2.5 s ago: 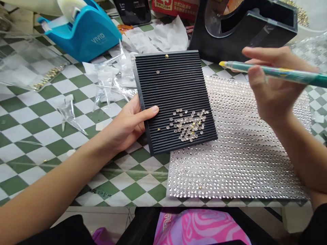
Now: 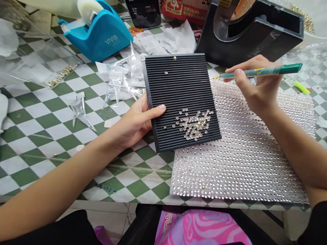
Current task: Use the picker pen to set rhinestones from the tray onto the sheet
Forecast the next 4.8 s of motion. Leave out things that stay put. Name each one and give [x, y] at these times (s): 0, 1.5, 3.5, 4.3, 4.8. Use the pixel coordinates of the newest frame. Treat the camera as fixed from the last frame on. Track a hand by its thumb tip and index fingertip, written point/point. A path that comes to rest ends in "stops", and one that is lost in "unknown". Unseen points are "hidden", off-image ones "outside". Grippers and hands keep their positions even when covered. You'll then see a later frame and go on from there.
black ridged rhinestone tray: [182, 101] [182, 101] [172, 90] [170, 90] [168, 93]
green picker pen with yellow tip: [259, 72] [252, 72] [263, 66] [228, 93] [249, 66]
left hand: [173, 104]/[169, 93] [174, 108]/[170, 93] [164, 96]/[160, 83] [159, 95]/[159, 82] [157, 97]/[156, 83]
right hand: [233, 72]/[225, 74] [226, 71]/[222, 73] [233, 67]/[225, 65] [200, 97]/[188, 96] [224, 67]/[217, 68]

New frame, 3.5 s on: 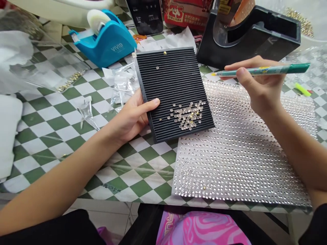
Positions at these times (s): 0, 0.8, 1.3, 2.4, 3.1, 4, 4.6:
black ridged rhinestone tray: [174, 94] [172, 94] [171, 96] [169, 96] [171, 97] [168, 95] [156, 85]
green picker pen with yellow tip: [261, 71] [227, 98] [247, 70] hidden [247, 94] [244, 90] [229, 76]
left hand: [167, 100]/[163, 87] [162, 99]/[162, 86] [160, 101]/[159, 87] [160, 102]/[158, 88] [158, 101]/[159, 87] [156, 99]/[157, 84] [147, 91]/[146, 76]
right hand: [232, 72]/[224, 70] [201, 101]/[189, 100] [224, 71]/[217, 73] unknown

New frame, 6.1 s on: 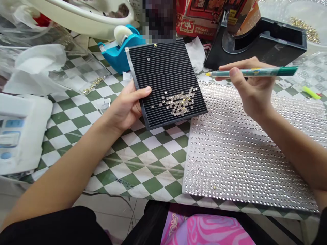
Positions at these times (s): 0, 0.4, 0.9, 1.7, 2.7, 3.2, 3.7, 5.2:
black ridged rhinestone tray: [167, 84] [167, 85] [175, 92] [171, 88] [171, 90] [171, 89] [171, 90] [174, 92]
green picker pen with yellow tip: hidden [233, 80] [237, 96] hidden [245, 86] [242, 90] [237, 83] [238, 83]
left hand: [159, 89]/[157, 76] [159, 89]/[156, 76] [165, 96]/[165, 83] [160, 93]/[159, 80] [162, 95]/[159, 82] stops

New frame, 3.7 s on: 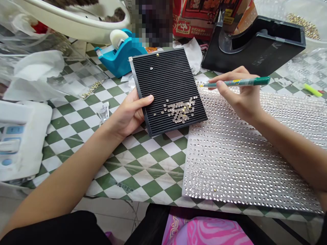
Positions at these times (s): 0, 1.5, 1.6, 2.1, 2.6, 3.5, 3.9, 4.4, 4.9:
green picker pen with yellow tip: [235, 83] [236, 83] [237, 82] [241, 85] [244, 91] [241, 84] [240, 86] [239, 94] [250, 82]
right hand: [214, 82]/[208, 84] [217, 83]/[211, 80] [218, 82]/[213, 78] [216, 91]/[213, 83] [218, 93]/[214, 92] [219, 86]/[217, 86] [218, 87]/[215, 86] [212, 96]/[209, 97] [224, 82]/[219, 84]

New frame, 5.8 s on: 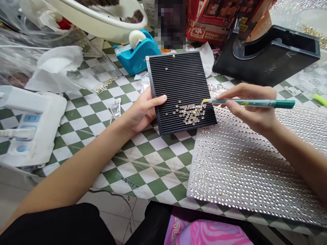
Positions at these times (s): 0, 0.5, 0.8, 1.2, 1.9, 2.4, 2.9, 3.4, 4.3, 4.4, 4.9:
black ridged rhinestone tray: [181, 93] [181, 92] [181, 92] [181, 93] [182, 92] [181, 93] [186, 97] stops
green picker pen with yellow tip: [249, 103] [263, 91] [252, 105] [248, 105] [261, 87] [266, 86] [263, 107] [268, 89] [268, 83] [264, 94] [260, 112]
left hand: [171, 98]/[170, 84] [170, 98]/[170, 84] [171, 98]/[171, 84] [172, 98]/[171, 85] [171, 98]/[170, 85] [173, 97]/[170, 84] [177, 102]/[175, 89] stops
right hand: [224, 103]/[217, 101] [236, 87]/[232, 86] [225, 103]/[220, 99] [223, 105]/[217, 103] [238, 84]/[233, 86] [239, 82]/[234, 84] [230, 108]/[223, 112] [243, 88]/[234, 90] [238, 82]/[233, 82] [236, 94]/[230, 87] [228, 112]/[222, 112]

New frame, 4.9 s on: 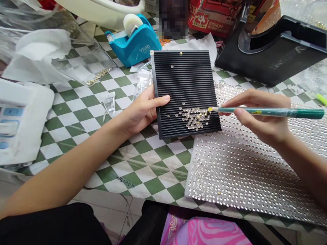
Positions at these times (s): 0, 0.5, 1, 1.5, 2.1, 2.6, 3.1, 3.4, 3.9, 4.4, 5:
green picker pen with yellow tip: [266, 112] [268, 112] [271, 111] [281, 101] [269, 112] [288, 86] [271, 86] [283, 91] [265, 111] [288, 83] [275, 87]
right hand: [232, 110]/[225, 110] [233, 111]/[226, 113] [236, 109]/[227, 110] [246, 99]/[239, 96] [236, 111]/[228, 113] [252, 86]/[246, 83] [245, 86]/[239, 86] [247, 90]/[241, 89] [232, 113]/[224, 113] [255, 84]/[248, 82] [248, 86]/[242, 87]

